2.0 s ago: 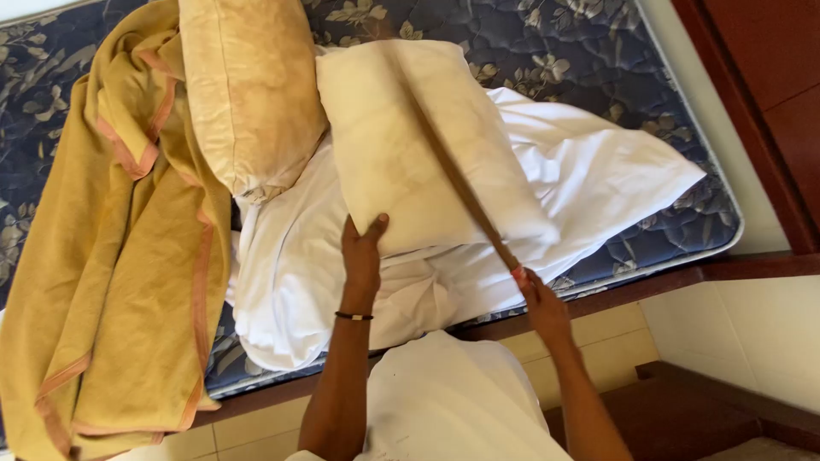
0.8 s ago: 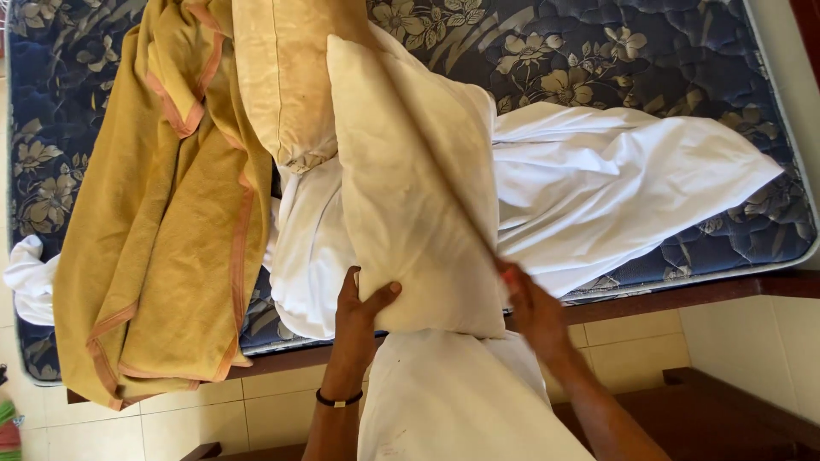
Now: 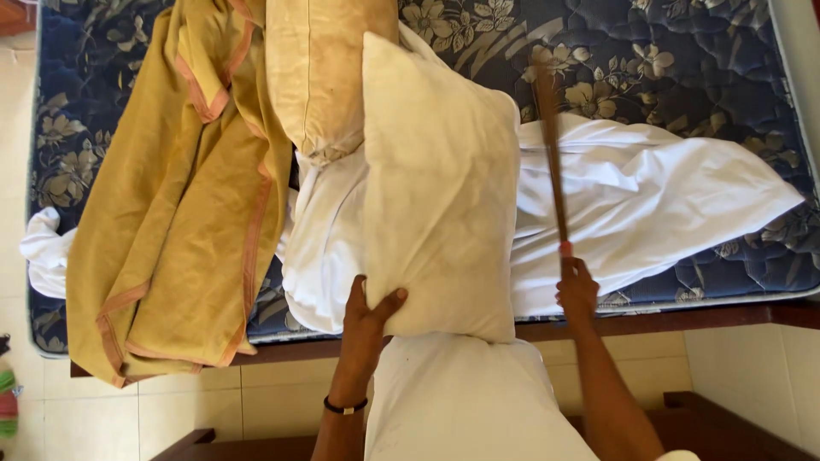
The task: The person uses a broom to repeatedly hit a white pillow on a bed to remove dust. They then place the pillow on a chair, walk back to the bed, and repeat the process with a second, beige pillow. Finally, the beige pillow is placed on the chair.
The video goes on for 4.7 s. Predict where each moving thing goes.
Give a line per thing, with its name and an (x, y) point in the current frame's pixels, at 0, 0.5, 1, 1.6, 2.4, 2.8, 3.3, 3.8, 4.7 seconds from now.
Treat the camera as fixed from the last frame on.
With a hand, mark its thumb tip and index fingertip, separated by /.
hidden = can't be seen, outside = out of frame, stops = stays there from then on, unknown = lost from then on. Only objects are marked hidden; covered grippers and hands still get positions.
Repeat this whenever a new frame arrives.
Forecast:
white pillow: (439, 199) (419, 197) (431, 201) (434, 208) (440, 217) (446, 210) (441, 212) (445, 216) (441, 211)
stick broom with red handle: (555, 166) (498, 139) (491, 141) (398, 174) (495, 139) (555, 146) (481, 140) (541, 159) (547, 151)
left hand: (412, 289)/(389, 281) (444, 290)/(410, 254) (436, 246)/(417, 255) (441, 278)/(421, 276) (429, 274)/(402, 279) (452, 297)/(419, 271) (410, 269)/(400, 276) (397, 261)/(391, 267) (449, 299)/(452, 280)
right hand: (566, 261)/(564, 264) (497, 282)/(522, 265) (503, 260)/(511, 247) (496, 287)/(509, 268) (520, 240)/(533, 240) (554, 238)/(557, 246) (514, 253)/(525, 255) (542, 250)/(543, 265) (546, 258)/(538, 263)

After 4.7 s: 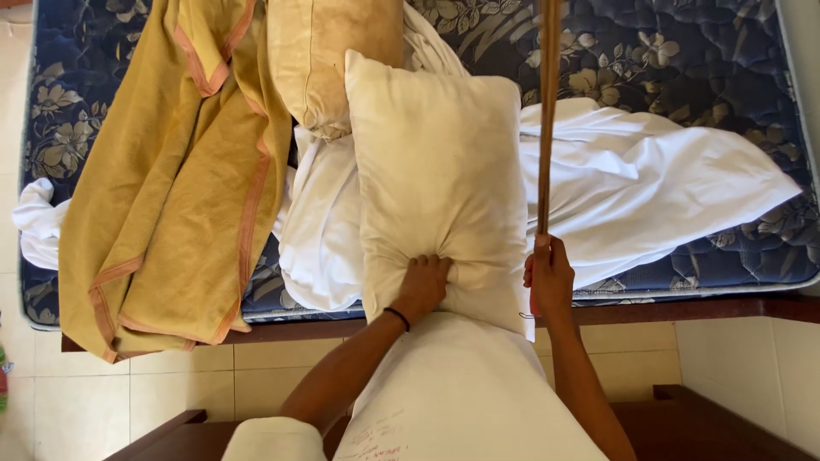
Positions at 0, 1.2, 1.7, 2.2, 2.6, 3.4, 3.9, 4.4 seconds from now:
white pillow: (439, 192) (407, 179) (412, 172) (415, 173) (405, 185) (401, 192) (371, 193) (376, 192)
stick broom with red handle: (547, 128) (495, 137) (398, 171) (273, 183) (544, 112) (288, 178) (503, 128) (640, 136)
left hand: (445, 280)/(449, 262) (346, 207)/(341, 217) (362, 202)/(353, 206) (359, 230)/(347, 230) (347, 230)/(325, 211) (360, 244)/(338, 231) (396, 262)/(373, 238) (418, 270)/(401, 229)
right hand: (543, 236)/(535, 242) (519, 221)/(520, 234) (502, 257)/(500, 257) (464, 281)/(469, 260) (556, 231)/(562, 221) (461, 268)/(463, 268) (531, 243)/(538, 234) (575, 255)/(560, 233)

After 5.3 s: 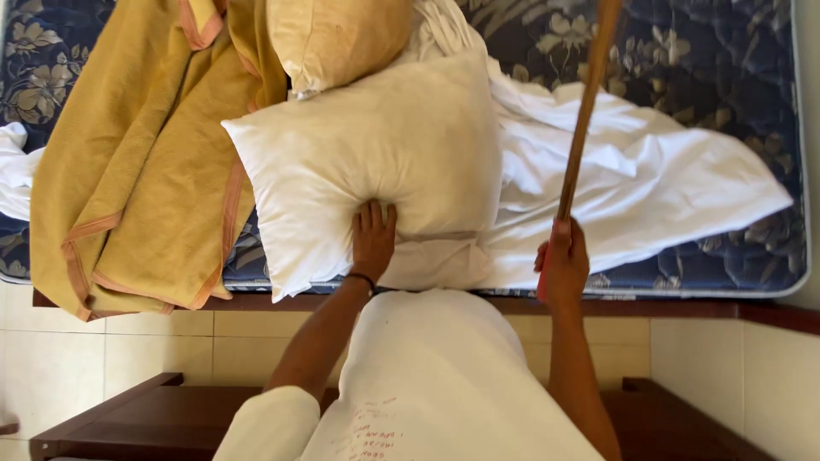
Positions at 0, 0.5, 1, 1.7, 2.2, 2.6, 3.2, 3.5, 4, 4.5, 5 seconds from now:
white pillow: (372, 169) (418, 162) (418, 199) (413, 200) (411, 206) (415, 206) (423, 200) (422, 204) stops
stick broom with red handle: (586, 115) (452, 117) (485, 121) (644, 134) (455, 149) (489, 143) (361, 197) (402, 143) (391, 149) (395, 185) (338, 191)
left hand: (390, 222)/(390, 206) (379, 152)/(382, 154) (448, 210)/(440, 220) (430, 251)/(426, 244) (428, 244)/(398, 206) (426, 242)/(405, 221) (412, 239)/(408, 239) (414, 237)/(409, 235) (409, 240)/(396, 221) (411, 238)/(387, 213) (402, 228)/(384, 231)
right hand: (565, 224)/(564, 217) (526, 234)/(546, 218) (536, 243)/(558, 223) (590, 228)/(587, 233) (493, 231)/(519, 222) (528, 237)/(550, 224) (460, 262)/(475, 242) (483, 228)/(505, 205) (464, 212)/(486, 188) (483, 245)/(498, 227) (468, 256)/(483, 224)

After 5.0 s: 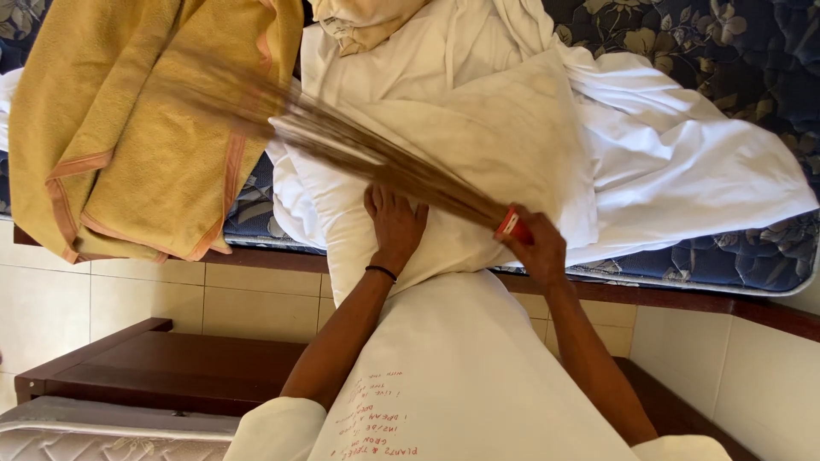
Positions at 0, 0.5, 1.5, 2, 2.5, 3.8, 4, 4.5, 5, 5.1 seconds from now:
white pillow: (442, 173) (446, 175) (443, 182) (445, 179) (445, 179) (444, 179) (440, 161) (439, 107) (441, 131) (439, 147)
stick broom with red handle: (359, 154) (365, 167) (438, 137) (459, 133) (436, 117) (404, 110) (479, 106) (597, 102) (585, 73) (544, 80)
left hand: (425, 201)/(405, 201) (391, 181)/(390, 190) (442, 213)/(426, 206) (434, 219)/(421, 211) (440, 214)/(429, 202) (375, 114)/(374, 128) (400, 77)/(404, 99) (417, 139)/(407, 143) (448, 245)/(439, 227) (451, 250)/(447, 241)
right hand: (492, 236)/(512, 204) (492, 241)/(508, 213) (481, 219)/(497, 202) (500, 221)/(521, 208) (456, 217)/(485, 198) (473, 216)/(485, 201) (494, 199)/(497, 187) (567, 155)/(557, 165) (569, 143)/(561, 155) (536, 153)/(534, 161)

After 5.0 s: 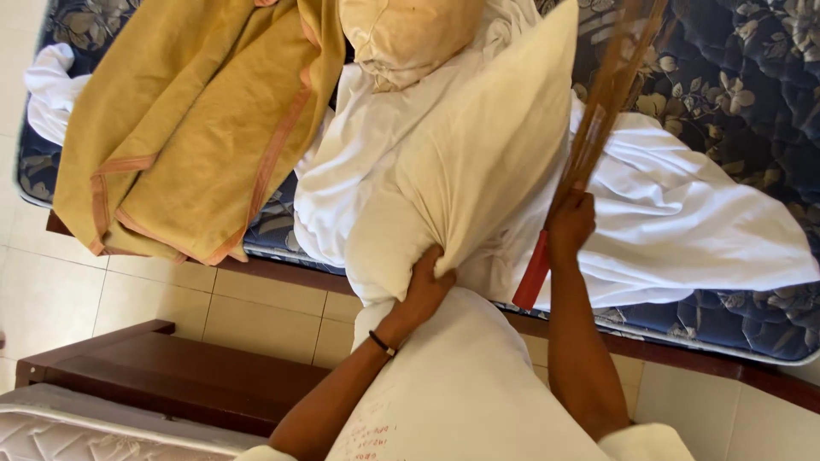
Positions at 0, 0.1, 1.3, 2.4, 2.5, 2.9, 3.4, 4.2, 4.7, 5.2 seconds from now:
white pillow: (459, 166) (456, 180) (464, 195) (471, 199) (473, 197) (481, 209) (497, 216) (462, 227) (452, 176) (441, 175)
stick broom with red handle: (596, 128) (557, 130) (501, 116) (625, 158) (510, 156) (566, 156) (476, 175) (605, 144) (632, 164) (594, 145)
left hand: (455, 273)/(448, 255) (458, 278)/(454, 269) (455, 188)/(419, 147) (478, 225)/(451, 202) (482, 231)/(455, 206) (493, 242)/(468, 215) (518, 293)/(505, 251) (447, 185)/(430, 179) (459, 220)/(446, 201) (458, 245)/(449, 236)
right hand: (578, 189)/(569, 200) (545, 195)/(543, 202) (520, 179)/(524, 193) (596, 210)/(605, 219) (505, 225)/(518, 231) (559, 205)/(566, 212) (505, 226)/(524, 232) (592, 199)/(603, 213) (605, 230)/(612, 245) (570, 201)/(573, 216)

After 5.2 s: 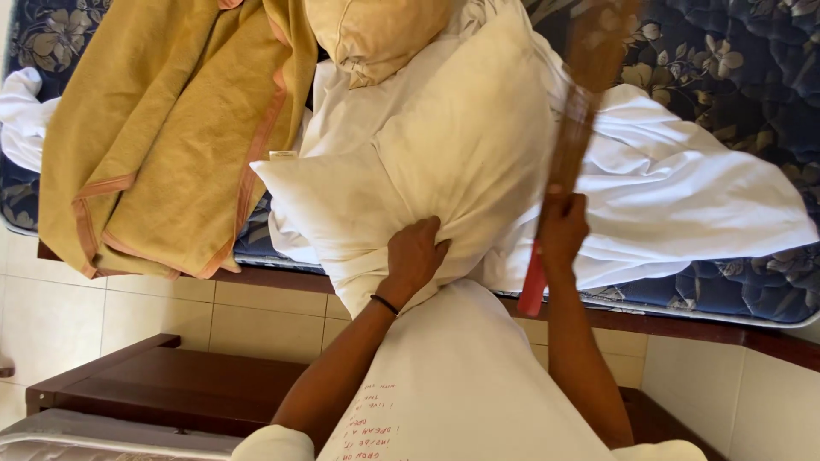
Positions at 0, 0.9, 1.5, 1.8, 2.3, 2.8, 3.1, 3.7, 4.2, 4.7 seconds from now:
white pillow: (423, 173) (429, 182) (406, 176) (408, 170) (411, 172) (411, 174) (409, 171) (411, 175) (408, 174) (404, 174)
stick broom with red handle: (577, 128) (574, 128) (470, 149) (520, 149) (513, 155) (490, 149) (617, 125) (483, 153) (416, 143) (396, 141)
left hand: (446, 242)/(436, 234) (451, 272)/(445, 263) (400, 232)/(375, 203) (423, 241)/(400, 194) (417, 243)/(393, 194) (415, 245)/(393, 193) (415, 242)/(393, 190) (415, 243)/(393, 192) (409, 249)/(391, 198) (408, 250)/(382, 201)
right hand: (556, 187)/(561, 202) (560, 180)/(561, 189) (461, 246)/(498, 212) (484, 229)/(505, 216) (495, 232)/(506, 229) (480, 247)/(501, 215) (532, 216)/(586, 192) (475, 244)/(496, 207) (467, 266)/(475, 227) (438, 262)/(451, 219)

